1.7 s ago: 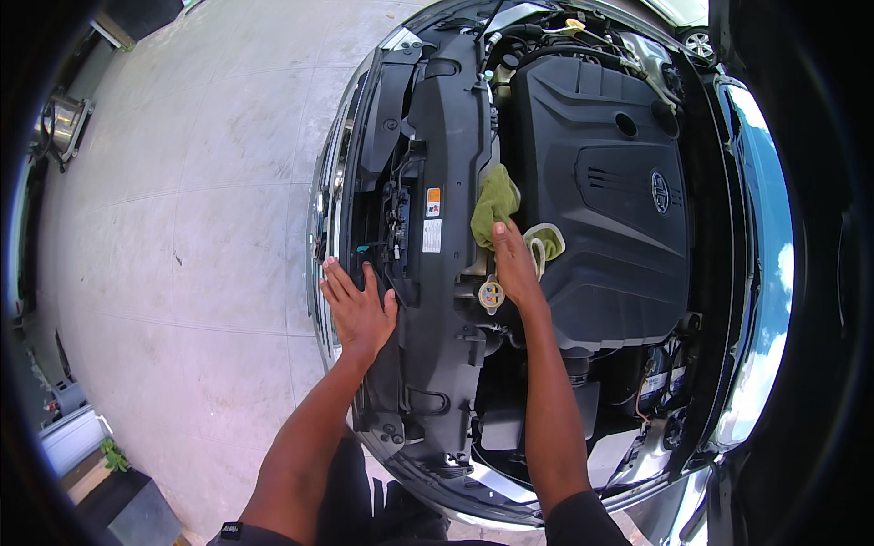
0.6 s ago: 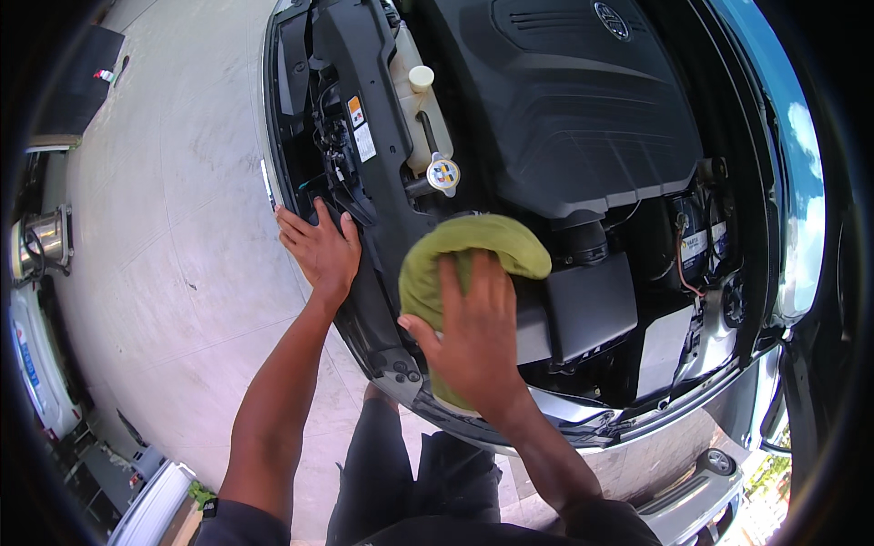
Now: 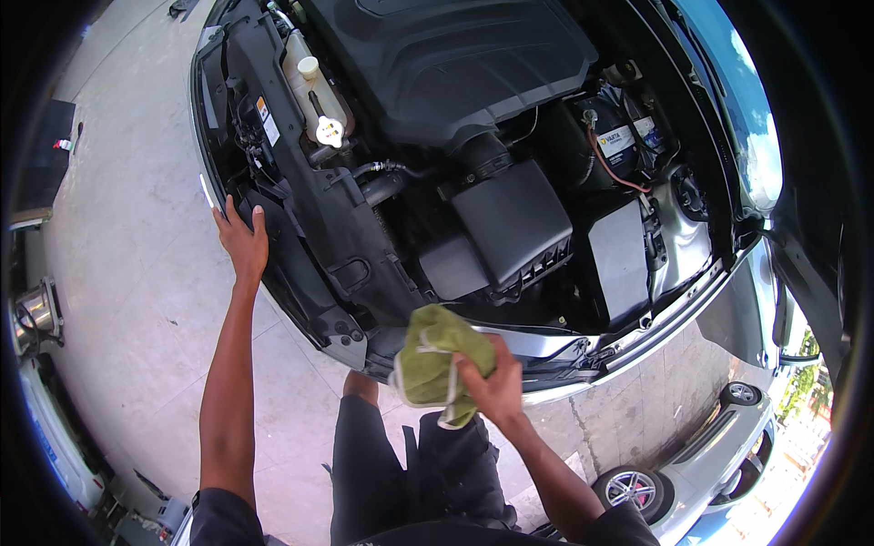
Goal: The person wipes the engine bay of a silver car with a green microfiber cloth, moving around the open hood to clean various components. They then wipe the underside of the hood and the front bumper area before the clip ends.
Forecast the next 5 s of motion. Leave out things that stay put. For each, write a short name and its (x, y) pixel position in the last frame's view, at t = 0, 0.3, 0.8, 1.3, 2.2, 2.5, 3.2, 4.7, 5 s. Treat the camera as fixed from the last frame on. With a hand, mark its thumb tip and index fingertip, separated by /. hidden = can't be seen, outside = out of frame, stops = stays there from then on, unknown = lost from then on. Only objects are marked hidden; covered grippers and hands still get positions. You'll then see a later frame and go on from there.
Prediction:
green microfiber cloth: (440, 360) (552, 229) (535, 250) (645, 276) (631, 135) (625, 130) (667, 93) (656, 289) (653, 291)
left hand: (261, 208)/(234, 195) (363, 285)/(334, 261) (382, 256)/(341, 252) (378, 258)/(338, 253) (386, 267)/(344, 259) (387, 269)/(344, 261) (381, 273)/(340, 263) (366, 263)/(328, 254) (360, 263)/(323, 253)
right hand: (453, 362)/(472, 338) (519, 280)/(547, 235) (527, 263)/(566, 233) (640, 270)/(664, 243) (610, 105)/(627, 98) (596, 110)/(618, 91) (667, 97)/(664, 80) (673, 309)/(674, 304) (741, 266)/(740, 263)

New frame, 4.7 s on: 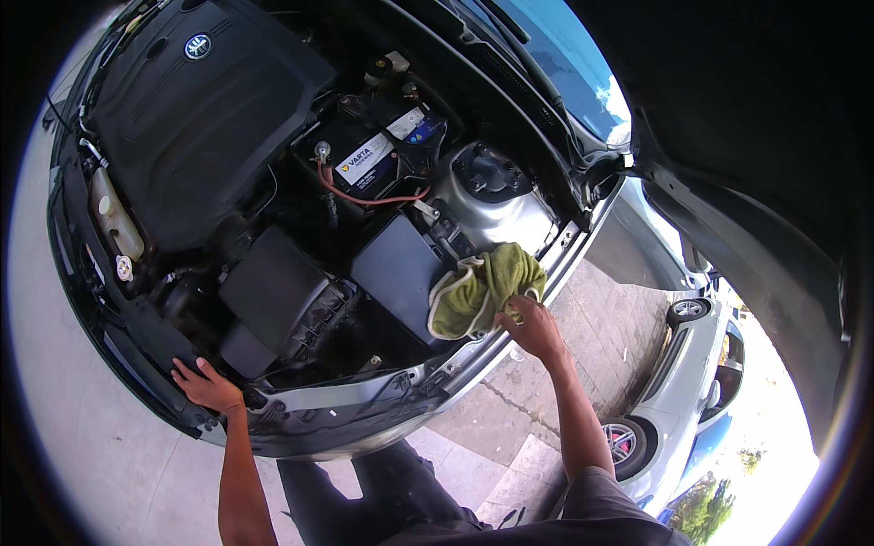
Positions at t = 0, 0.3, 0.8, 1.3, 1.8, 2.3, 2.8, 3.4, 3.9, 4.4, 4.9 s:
right hand: (516, 303)/(518, 296) (606, 218)/(605, 215) (577, 201)/(578, 200) (573, 198)/(576, 194) (573, 199)/(576, 193) (573, 195)/(578, 194) (579, 190)/(582, 190) (600, 182)/(600, 179) (610, 297)/(612, 294) (596, 181)/(594, 181) (597, 184)/(595, 181)

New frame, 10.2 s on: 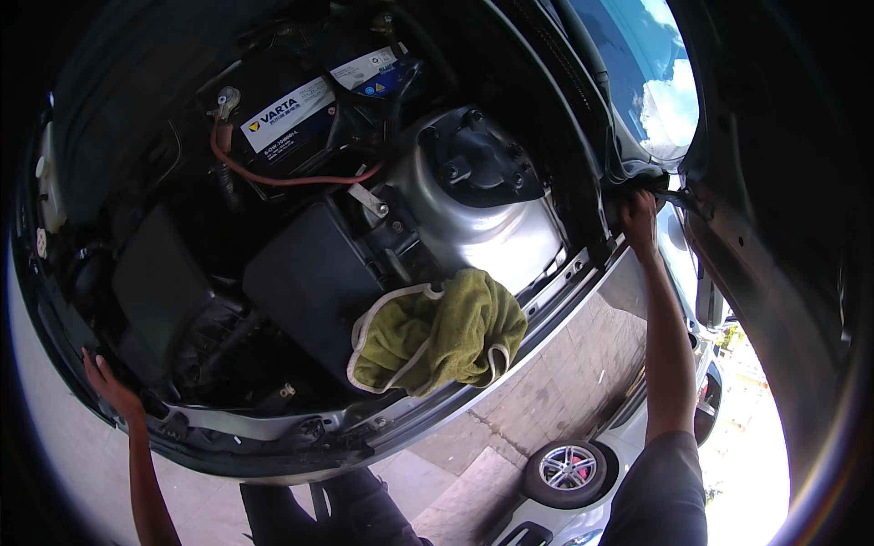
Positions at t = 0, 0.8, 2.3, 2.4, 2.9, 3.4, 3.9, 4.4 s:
green microfiber cloth: (438, 334) (438, 334) (484, 3) (486, 16) (563, 271) (359, 500) outside hidden
left hand: (97, 359)/(82, 347) (97, 360)/(84, 348) (115, 355)/(96, 347) (118, 354)/(97, 346) (123, 335)/(95, 336) outside unknown
right hand: (626, 201)/(625, 191) (622, 209)/(618, 195) (449, 8)/outside (476, 22)/outside (570, 285)/(573, 264) (376, 536)/(367, 517) outside (484, 490)/(495, 475)

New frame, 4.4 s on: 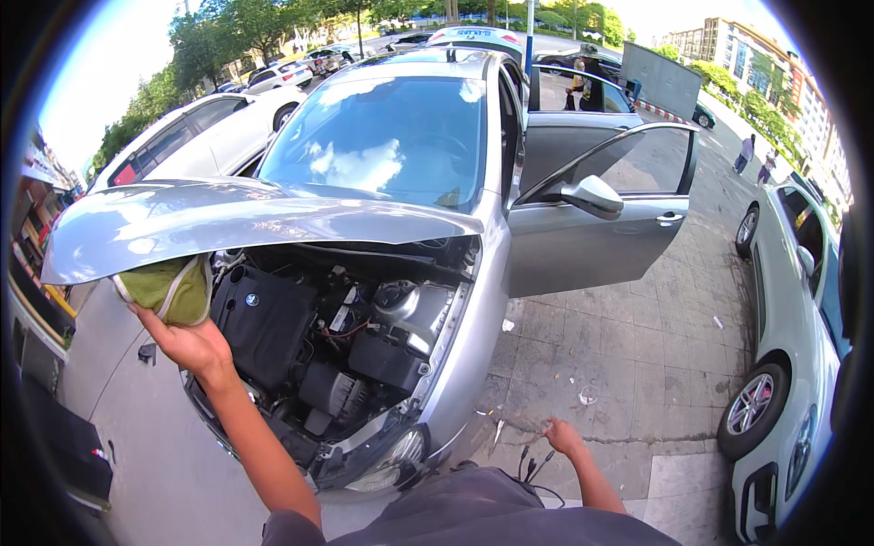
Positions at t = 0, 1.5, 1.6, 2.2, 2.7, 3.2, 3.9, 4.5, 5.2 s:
green microfiber cloth: (168, 288) (299, 257) (306, 257) (378, 254) (385, 250) (360, 261) (382, 270) (456, 367) (431, 373)
left hand: (131, 319)/(136, 281) (298, 247)/(275, 250) (306, 247)/(278, 250) (370, 245)/(354, 252) (374, 241)/(361, 247) (354, 247)/(338, 246) (369, 258)/(358, 254) (467, 359)/(466, 349) (380, 439)/(376, 435)
right hand: (542, 432)/(547, 420) (568, 502)/(572, 502) (571, 497)/(574, 496) (599, 448)/(603, 446) (569, 502)/(570, 504) (583, 485)/(584, 486) (590, 414)/(592, 410) (471, 375)/(471, 356) (434, 373)/(433, 369)

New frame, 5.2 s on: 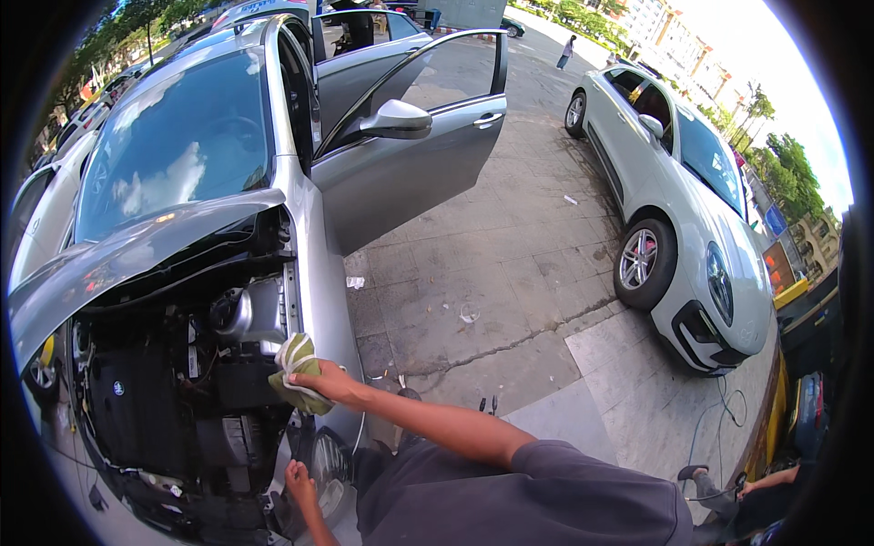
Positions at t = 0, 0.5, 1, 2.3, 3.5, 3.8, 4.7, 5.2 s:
green microfiber cloth: (299, 374) (318, 391) (300, 368) (281, 296) (280, 275) (292, 299) (293, 277) (265, 351)
left hand: (298, 463)/(293, 460) (352, 529)/(354, 527) (312, 494)/(313, 495) (400, 522)/(402, 519) (364, 528)/(362, 527) (298, 518)/(296, 517) (343, 507)/(347, 508) (346, 510)/(348, 510)
right hand: (294, 379)/(294, 373) (305, 394)/(310, 385) (299, 354)/(295, 356) (274, 295)/(274, 274) (274, 289)/(281, 276) (302, 342)/(295, 326) (284, 303)/(283, 296) (276, 320)/(273, 315)

